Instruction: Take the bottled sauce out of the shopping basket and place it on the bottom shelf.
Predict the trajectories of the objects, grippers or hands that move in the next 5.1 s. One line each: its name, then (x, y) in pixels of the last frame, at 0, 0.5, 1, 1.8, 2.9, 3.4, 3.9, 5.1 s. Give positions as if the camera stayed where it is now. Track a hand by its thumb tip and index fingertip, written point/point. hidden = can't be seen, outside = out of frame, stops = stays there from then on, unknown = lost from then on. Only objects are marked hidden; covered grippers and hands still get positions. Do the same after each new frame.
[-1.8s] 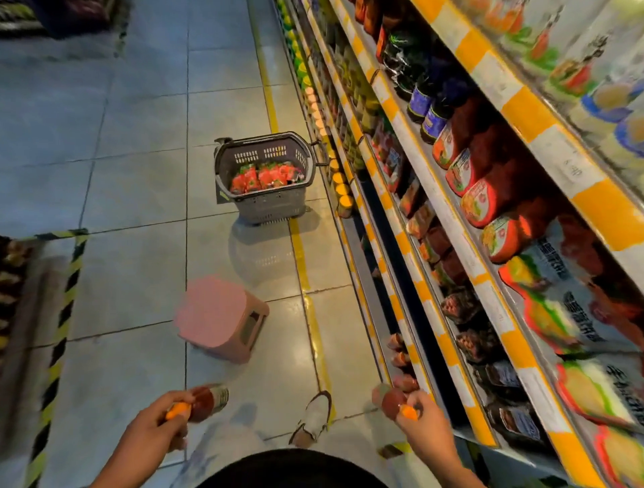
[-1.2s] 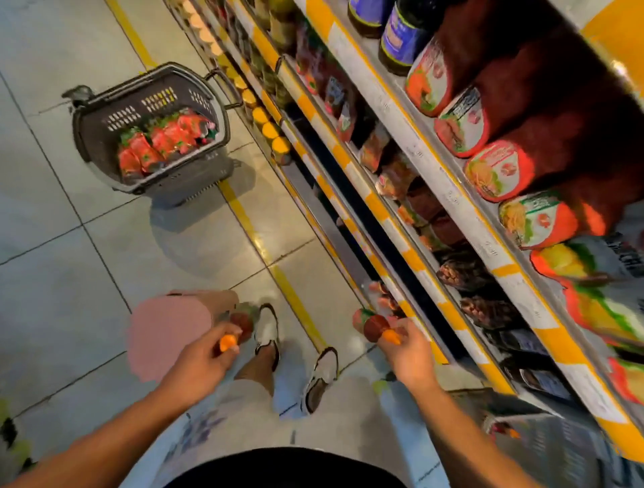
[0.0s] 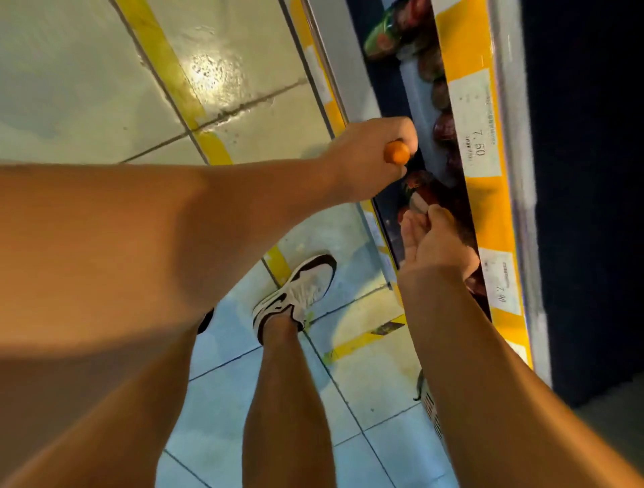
orange-capped sauce bottle: (399, 153) (444, 152) (439, 164) hidden hidden hidden hidden hidden
orange-capped sauce bottle: (420, 191) (430, 195) (439, 199) hidden hidden hidden hidden hidden
left hand: (397, 166)/(405, 153) (431, 168)/(431, 168) (424, 172)/(422, 170) outside unknown

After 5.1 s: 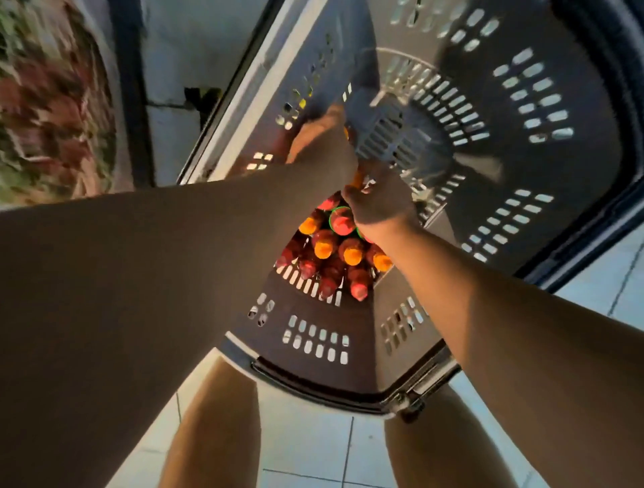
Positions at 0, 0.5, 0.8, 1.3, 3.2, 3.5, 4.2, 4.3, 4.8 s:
orange-capped sauce bottle: (348, 136) (339, 146) (334, 184) hidden hidden outside outside outside outside
orange-capped sauce bottle: (362, 183) (360, 186) (395, 241) hidden hidden hidden outside outside outside
left hand: (342, 150)/(339, 139) (346, 157)/(343, 142) (348, 212)/(341, 188) unknown
right hand: (350, 184)/(351, 177) (346, 193)/(353, 179) (389, 264)/(401, 252) unknown

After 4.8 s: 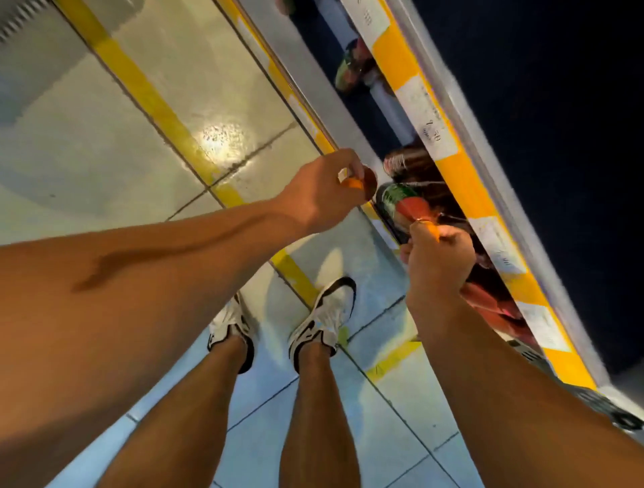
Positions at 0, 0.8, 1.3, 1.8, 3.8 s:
orange-capped sauce bottle: (362, 183) (414, 178) (395, 180) stops
left hand: (360, 193)/(360, 183) (419, 177)/(420, 168) (333, 254)/(333, 243) outside outside
right hand: (419, 229)/(429, 232) (423, 206)/(424, 212) (413, 310)/(422, 284) outside outside

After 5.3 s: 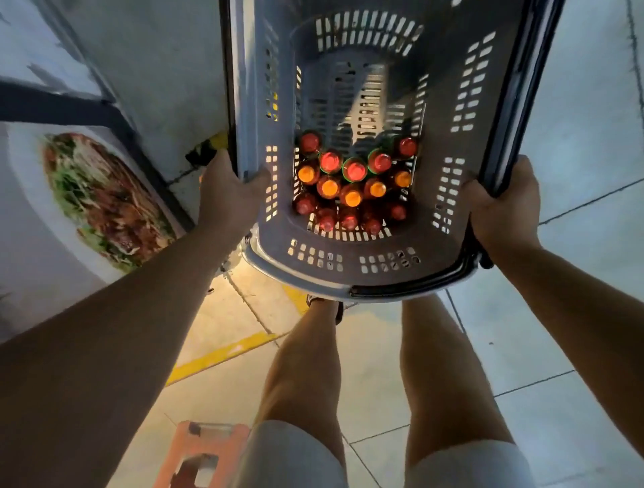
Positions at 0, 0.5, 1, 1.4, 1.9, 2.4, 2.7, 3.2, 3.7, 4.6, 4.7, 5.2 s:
gray plastic shopping basket: (377, 136) (391, 196) (400, 401) (346, 487) outside outside (270, 479) (281, 459) (282, 475) outside outside outside
red-capped sauce bottle with green label: (310, 143) (292, 231) (307, 481) outside outside outside (204, 487) (220, 460) (224, 469) (208, 481) (212, 482) outside
red-capped sauce bottle with green label: (330, 161) (315, 252) outside outside outside outside outside (232, 465) (236, 474) (224, 486) (226, 487) outside
red-capped sauce bottle with green label: (354, 169) (343, 266) outside outside outside outside outside (245, 471) (251, 479) outside outside outside
red-capped sauce bottle with green label: (379, 161) (380, 247) (388, 443) outside outside outside (274, 451) (295, 417) (302, 414) (293, 411) (294, 411) (302, 412)
left hand: (269, 166)/(250, 165) (254, 239)/(238, 232) (267, 434)/(252, 404) outside/(215, 469) outside outside (201, 462)/(191, 455) (218, 442)/(212, 436) (224, 454)/(211, 448) (198, 477)/(193, 464) (200, 476)/(193, 466) (232, 485)/(232, 483)
right hand: (470, 178)/(485, 172) (491, 286)/(510, 273) outside outside outside outside outside (332, 486)/(344, 484) (341, 487)/(353, 481) outside/(340, 476) outside/(342, 474) outside

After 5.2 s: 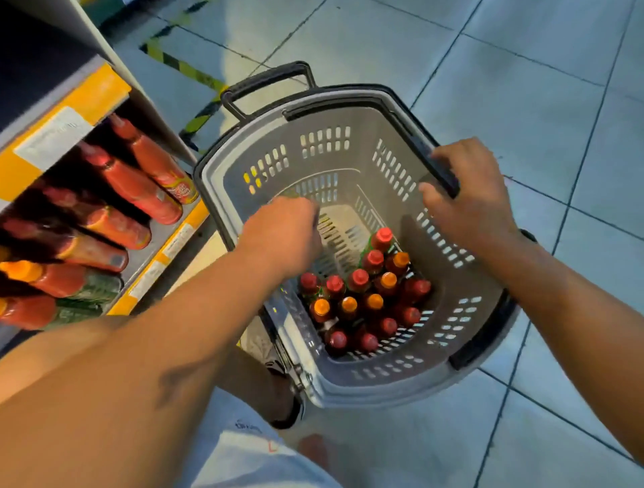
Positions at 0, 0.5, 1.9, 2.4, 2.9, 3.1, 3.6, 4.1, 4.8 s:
red-capped sauce bottle with green label: (309, 285) hidden (53, 188) hidden hidden outside outside outside outside
red-capped sauce bottle with green label: (334, 287) hidden (276, 247) outside outside outside outside outside outside
left hand: (306, 230)/(306, 231) (316, 276)/(314, 269) (147, 176)/(138, 149) unknown
right hand: (422, 187)/(430, 162) (332, 284)/(329, 273) (299, 232)/(291, 223) outside outside outside outside outside outside

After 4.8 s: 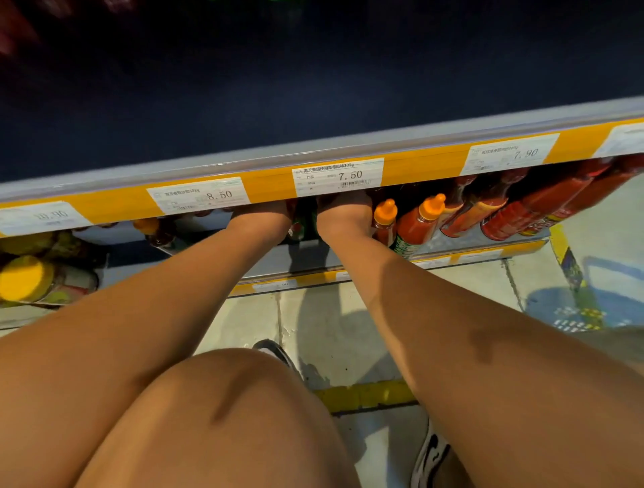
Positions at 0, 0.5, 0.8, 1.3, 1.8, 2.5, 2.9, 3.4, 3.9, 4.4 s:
red-capped sauce bottle with green label: (296, 219) (312, 248) (312, 248) hidden hidden hidden hidden hidden hidden hidden
left hand: (285, 223)/(279, 237) (285, 224)/(279, 223) (319, 276)/(316, 244) unknown
right hand: (332, 206)/(333, 191) (322, 230)/(330, 235) (347, 266)/(363, 250) outside outside outside outside outside outside unknown

